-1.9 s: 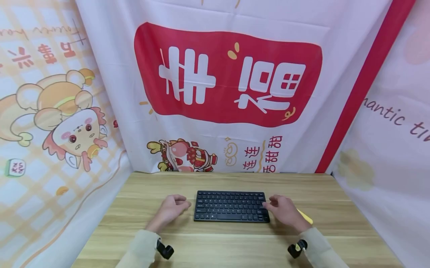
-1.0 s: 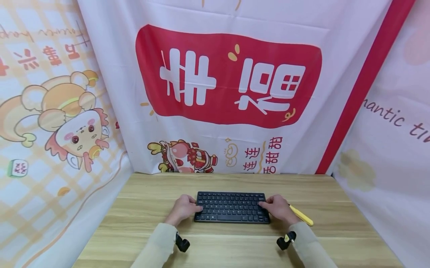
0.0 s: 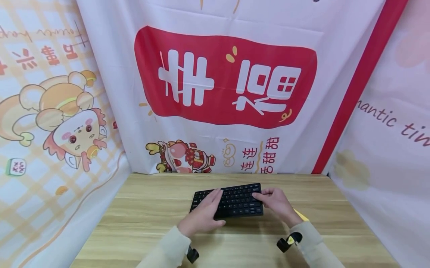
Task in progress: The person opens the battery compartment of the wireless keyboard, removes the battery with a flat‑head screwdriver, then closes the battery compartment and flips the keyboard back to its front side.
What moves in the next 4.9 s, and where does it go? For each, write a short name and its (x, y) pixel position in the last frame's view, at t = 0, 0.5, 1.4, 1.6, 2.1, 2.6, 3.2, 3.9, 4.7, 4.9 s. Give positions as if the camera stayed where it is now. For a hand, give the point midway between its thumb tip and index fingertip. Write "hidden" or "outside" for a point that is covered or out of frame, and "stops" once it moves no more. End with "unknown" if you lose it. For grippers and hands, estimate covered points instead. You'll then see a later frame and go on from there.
black wireless keyboard: (227, 201) (223, 201) (218, 188) (225, 176) (209, 168) (204, 184) (209, 191) (223, 197) (228, 215) (228, 217)
small black battery cover: hidden hidden hidden hidden hidden hidden hidden (248, 184) (248, 200) (248, 203)
left hand: (220, 205) (237, 203) (226, 182) (222, 173) (207, 162) (189, 173) (185, 181) (185, 193) (190, 213) (191, 215)
right hand: (253, 196) (250, 191) (252, 184) (248, 188) (237, 198) (231, 199) (239, 197) (253, 192) (257, 211) (258, 214)

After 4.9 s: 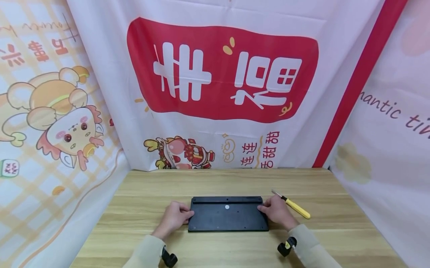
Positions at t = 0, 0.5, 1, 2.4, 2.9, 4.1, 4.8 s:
left hand: (190, 212) (190, 216) (188, 209) (193, 201) stops
right hand: (258, 210) (257, 210) (257, 206) (246, 202) (246, 202) (246, 200) (248, 196)

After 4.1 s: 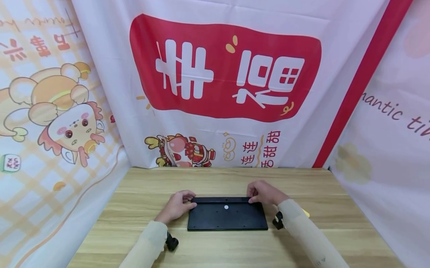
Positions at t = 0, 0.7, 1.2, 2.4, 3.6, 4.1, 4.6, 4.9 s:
small black battery cover: (246, 199) (249, 195) (245, 188) stops
yellow-handled flat-head screwdriver: (305, 212) (305, 212) (305, 212) hidden (290, 205) (291, 201) (284, 199) (275, 200)
right hand: (246, 199) (249, 195) (245, 189) (254, 184) (285, 206) (285, 203) (279, 200) (272, 199)

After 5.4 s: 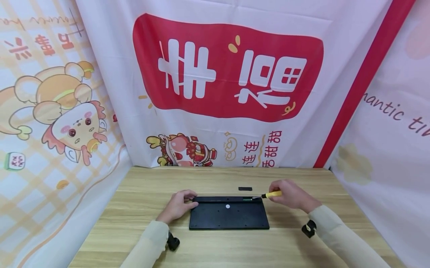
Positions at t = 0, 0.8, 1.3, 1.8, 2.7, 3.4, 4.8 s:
yellow-handled flat-head screwdriver: (271, 194) (260, 190) (256, 189) (257, 189) (269, 189) (272, 195) (296, 198)
right hand: (266, 196) (259, 193) (256, 191) (257, 189) (266, 190) (269, 195) (293, 200)

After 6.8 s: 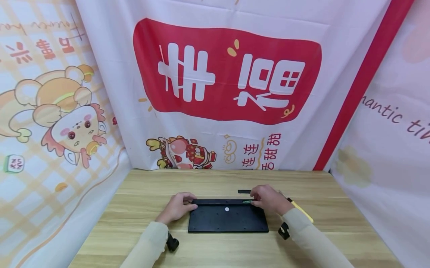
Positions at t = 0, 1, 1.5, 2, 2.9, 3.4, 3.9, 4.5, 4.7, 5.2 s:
small black battery cover: (245, 191) (245, 191) (245, 191) (245, 191) (245, 191) (244, 191) (243, 192) (246, 192) (247, 194) (249, 199)
small green battery: (247, 202) (247, 201) (248, 189) (245, 185) stops
right hand: (247, 200) (247, 202) (248, 189) (244, 185) (243, 186) (247, 191) (245, 193) (249, 193) (250, 194) (252, 198)

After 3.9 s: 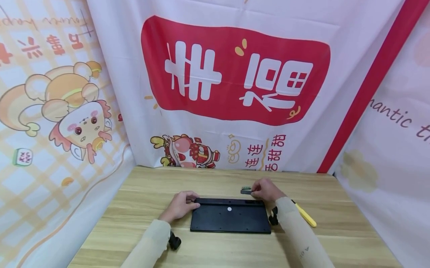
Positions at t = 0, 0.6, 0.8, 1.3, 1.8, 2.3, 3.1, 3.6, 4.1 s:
small black battery cover: (247, 192) (249, 192) (251, 194) (252, 200) (252, 201) stops
right hand: (249, 194) (252, 194) (254, 195) (256, 199) (255, 200) (256, 200) (250, 200) (248, 203) (249, 204)

